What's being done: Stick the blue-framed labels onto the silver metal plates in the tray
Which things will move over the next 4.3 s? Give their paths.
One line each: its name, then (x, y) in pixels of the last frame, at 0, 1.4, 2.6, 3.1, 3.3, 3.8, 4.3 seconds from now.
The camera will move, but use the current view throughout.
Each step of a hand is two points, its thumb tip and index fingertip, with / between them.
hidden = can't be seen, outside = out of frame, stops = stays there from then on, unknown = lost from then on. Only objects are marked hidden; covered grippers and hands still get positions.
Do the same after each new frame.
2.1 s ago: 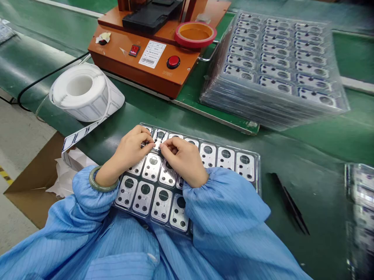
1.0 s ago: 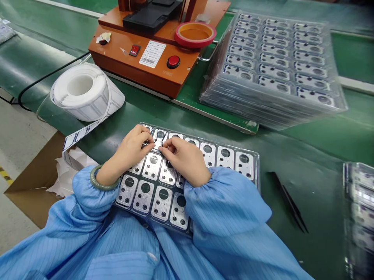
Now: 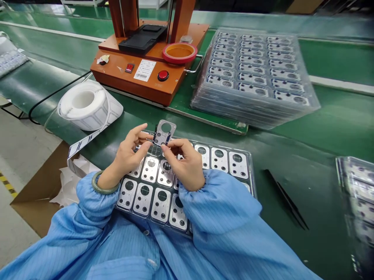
silver metal plate: (164, 133) (153, 143) (147, 150) (146, 150) (147, 151) (146, 150) (147, 155)
left hand: (149, 144)/(149, 127) (148, 141)/(147, 147) (145, 142)/(149, 144) (144, 140)/(148, 144) (144, 140)/(147, 145) (141, 138)/(146, 145) (147, 142)/(150, 150)
right hand: (164, 147)/(166, 149) (156, 153)/(158, 154) (151, 160)/(154, 161) (156, 157)/(154, 160) (155, 158)/(155, 160) (156, 154)/(154, 157) (153, 156)/(155, 162)

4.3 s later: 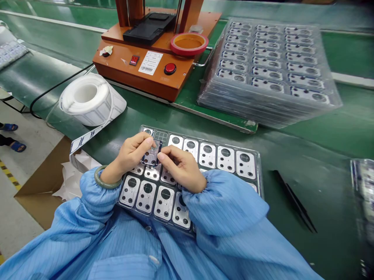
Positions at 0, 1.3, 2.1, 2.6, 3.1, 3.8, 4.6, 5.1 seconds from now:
silver metal plate: (152, 153) (153, 158) (153, 160) (153, 162) (153, 163) (153, 163) (153, 163) (153, 159)
left hand: (151, 140)/(154, 147) (156, 144)/(159, 150) (157, 147)/(155, 155) (159, 149)/(155, 156) (159, 150)/(156, 157) (160, 150)/(156, 157) (158, 147)/(156, 157) (154, 143)/(156, 153)
right hand: (158, 154)/(159, 160) (162, 153)/(160, 146) (164, 149)/(163, 149) (161, 149)/(164, 155) (160, 150)/(165, 157) (161, 150)/(165, 157) stops

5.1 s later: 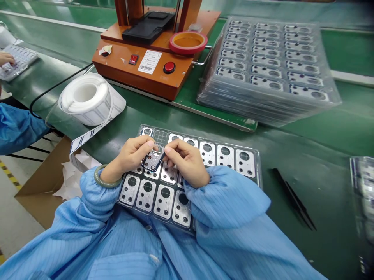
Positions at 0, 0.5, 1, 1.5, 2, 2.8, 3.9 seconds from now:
silver metal plate: (153, 158) (153, 158) (154, 161) (154, 161) (154, 161) (154, 162) (152, 145)
left hand: (154, 142)/(156, 152) (154, 143)/(155, 152) (153, 147)/(151, 154) (150, 147)/(148, 154) (151, 148)/(148, 154) (150, 149)/(147, 153) (147, 134)/(144, 140)
right hand: (163, 147)/(166, 154) (164, 150)/(165, 154) (165, 152)/(166, 156) (165, 152)/(165, 156) (165, 152)/(164, 156) (164, 153)/(165, 156) (158, 155)/(160, 158)

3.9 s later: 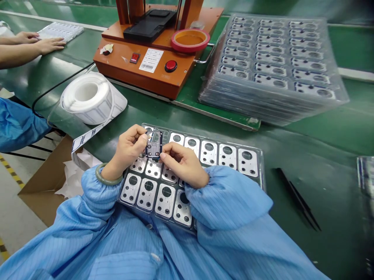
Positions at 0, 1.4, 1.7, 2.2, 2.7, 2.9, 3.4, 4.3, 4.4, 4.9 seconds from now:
silver metal plate: (153, 144) (152, 152) (153, 151) (154, 146) stops
left hand: (148, 133)/(145, 139) (151, 152)/(168, 153) (151, 150)/(173, 151) (163, 156)/(162, 144) (164, 154)/(163, 142) (164, 154)/(158, 147) (161, 156)/(156, 148) (161, 154)/(156, 146) stops
right hand: (160, 154)/(161, 157) (163, 156)/(163, 165) (166, 153)/(164, 162) (170, 149)/(167, 145) (168, 144)/(167, 145) (164, 145)/(166, 147) (164, 146)/(166, 149) (166, 142)/(165, 146) (166, 144)/(164, 144) (165, 146)/(164, 144)

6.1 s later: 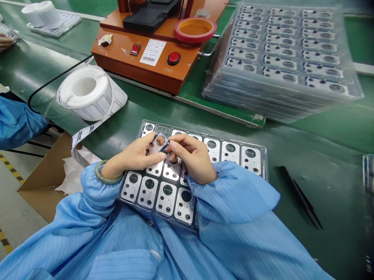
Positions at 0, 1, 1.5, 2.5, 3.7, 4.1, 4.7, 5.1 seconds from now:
silver metal plate: (158, 145) (161, 151) (163, 147) (168, 141) (161, 136) stops
left hand: (166, 156)/(160, 147) (164, 148)/(168, 159) (161, 144)/(161, 140) (161, 145)/(170, 137) (82, 147)/(71, 140) unknown
right hand: (169, 142)/(167, 142) (169, 141)/(172, 146) (172, 139)/(173, 145) (171, 134)/(170, 134) (173, 139)/(168, 137) (172, 139)/(167, 137) stops

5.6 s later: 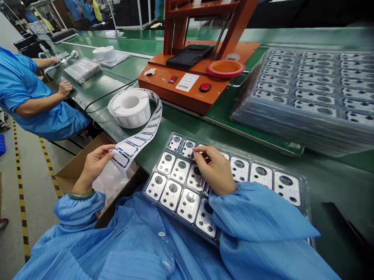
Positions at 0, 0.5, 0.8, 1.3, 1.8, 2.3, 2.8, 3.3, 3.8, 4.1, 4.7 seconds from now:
blue-framed label: (121, 158) (125, 161) (122, 157) (106, 151) (50, 153) (120, 138) (217, 148) (223, 141) (214, 144) (215, 143) (209, 152)
left hand: (114, 154)/(114, 146) (121, 157)/(121, 149) (117, 155)/(117, 150) (99, 153)/(96, 151) (41, 150)/(49, 156) (112, 143)/(108, 136) (214, 142)/(215, 141) (209, 130)/(207, 122) (215, 148)/(207, 149) (217, 149)/(207, 149) (209, 155)/(202, 157)
right hand: (197, 152)/(193, 151) (197, 153)/(193, 152) (197, 153)/(193, 151) (197, 153)/(193, 151) (197, 153)/(192, 152) (196, 154)/(192, 149) (230, 157)/(229, 149) (239, 153)/(236, 158) (233, 154)/(222, 155) (239, 153)/(229, 151) (220, 161)/(219, 166)

